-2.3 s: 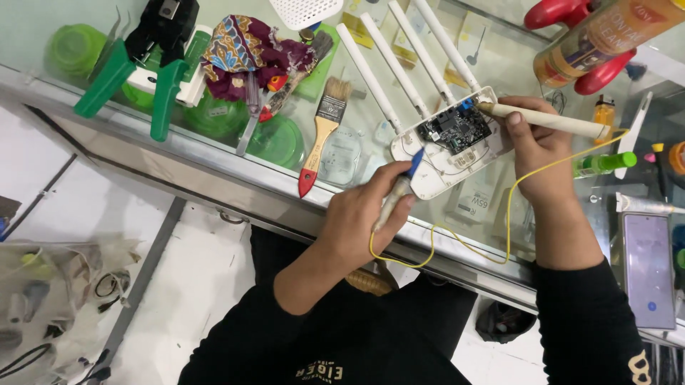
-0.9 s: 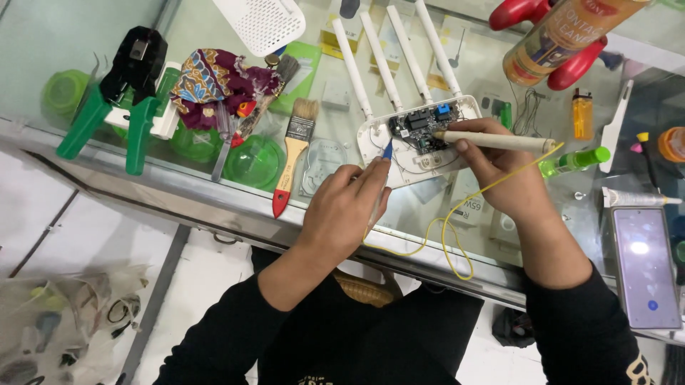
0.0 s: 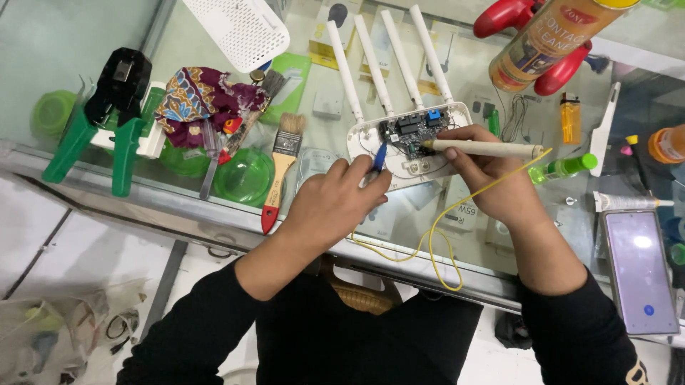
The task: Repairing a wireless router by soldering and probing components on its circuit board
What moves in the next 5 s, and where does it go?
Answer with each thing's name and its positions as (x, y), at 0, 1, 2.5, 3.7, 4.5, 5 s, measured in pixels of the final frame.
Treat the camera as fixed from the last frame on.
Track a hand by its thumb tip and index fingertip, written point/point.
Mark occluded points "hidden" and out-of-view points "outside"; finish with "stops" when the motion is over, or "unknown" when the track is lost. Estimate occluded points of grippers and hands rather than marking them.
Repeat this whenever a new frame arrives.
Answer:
blue-tipped test probe with indicator light: (374, 174) (376, 169) (377, 167) (371, 192) stops
left hand: (382, 190)/(384, 172) (381, 187)/(382, 178) (381, 189)/(381, 177) (378, 189)/(385, 140) stops
right hand: (446, 150)/(438, 135) (449, 137)/(446, 119) (446, 139)/(440, 123) stops

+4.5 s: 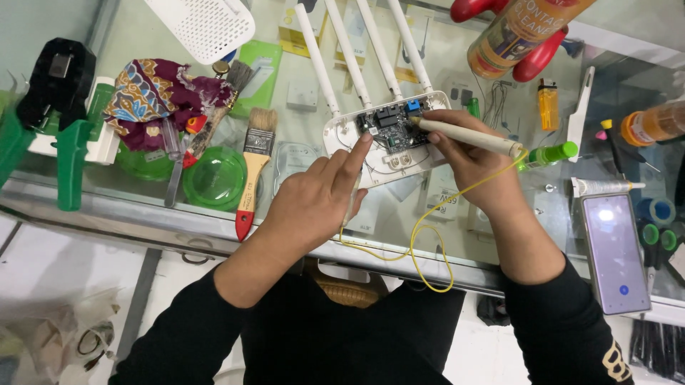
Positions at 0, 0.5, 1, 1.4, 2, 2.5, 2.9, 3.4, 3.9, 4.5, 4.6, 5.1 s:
thick white probe pen with yellow wire: (466, 135) (464, 133) (486, 129) (487, 128) (486, 127) (490, 125) (488, 126) stops
right hand: (425, 128)/(420, 111) (427, 130)/(421, 113) (450, 126)/(441, 119) (447, 130)/(439, 124) (444, 129)/(436, 123) (448, 127)/(441, 121) (446, 128)/(441, 120) (446, 126)/(439, 120) (446, 126)/(439, 121) (446, 127)/(442, 120) (446, 127)/(441, 121) (449, 131)/(447, 120)

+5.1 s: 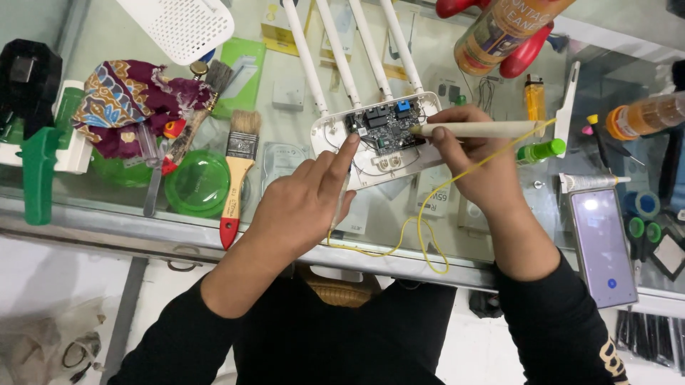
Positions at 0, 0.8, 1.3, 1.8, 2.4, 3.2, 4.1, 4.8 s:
thick white probe pen with yellow wire: (477, 129) (461, 147) stops
right hand: (437, 130)/(435, 118) (427, 142)/(420, 131) (424, 140)/(417, 128) (427, 143)/(420, 132) stops

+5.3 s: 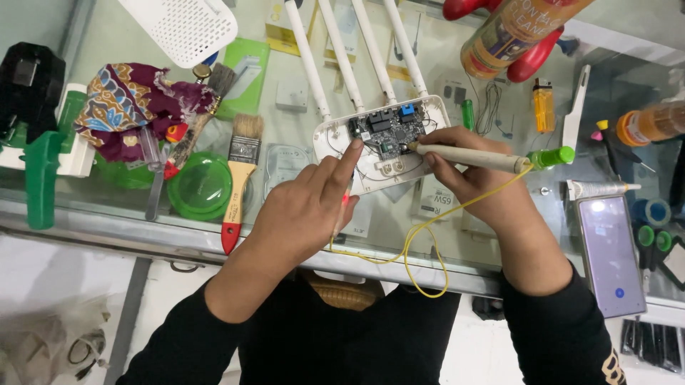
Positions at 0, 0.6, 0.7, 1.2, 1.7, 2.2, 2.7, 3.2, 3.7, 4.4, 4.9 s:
thick white probe pen with yellow wire: (469, 156) (464, 155) (465, 157) (459, 155) (473, 147) (528, 137) (525, 138) (507, 142) (497, 145) stops
blue-tipped test probe with indicator light: (346, 199) (346, 199) (346, 199) (348, 197) (348, 198) (349, 192) (349, 189) stops
right hand: (432, 152)/(424, 141) (426, 150)/(418, 136) (425, 153)/(417, 138) (428, 153)/(420, 140) (434, 148)/(427, 133) (474, 131)/(468, 123) (477, 127)/(472, 118) (458, 141)/(458, 139) (449, 144)/(447, 139) stops

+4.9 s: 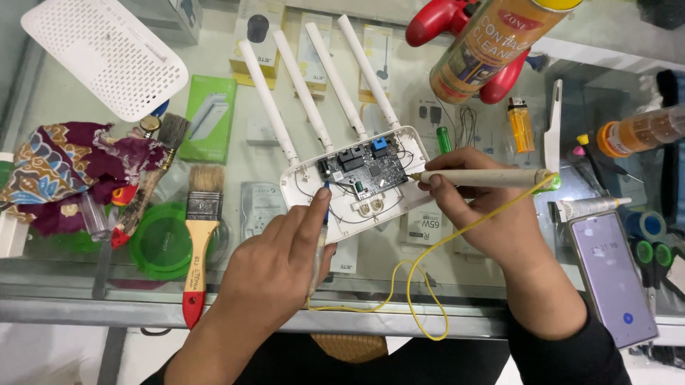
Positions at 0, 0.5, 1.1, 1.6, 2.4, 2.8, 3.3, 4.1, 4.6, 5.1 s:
thick white probe pen with yellow wire: (483, 179) (482, 177) (480, 180) (480, 180) (480, 181) (478, 183) (509, 154) (481, 231) (474, 222) (477, 219)
right hand: (430, 178)/(428, 176) (430, 179)/(429, 176) (428, 180)/(427, 177) (426, 180)/(425, 177) (428, 181)/(426, 176) (427, 182)/(424, 176) (454, 157)/(454, 159) (434, 204)/(434, 187) (423, 206)/(418, 182) (424, 206)/(417, 184)

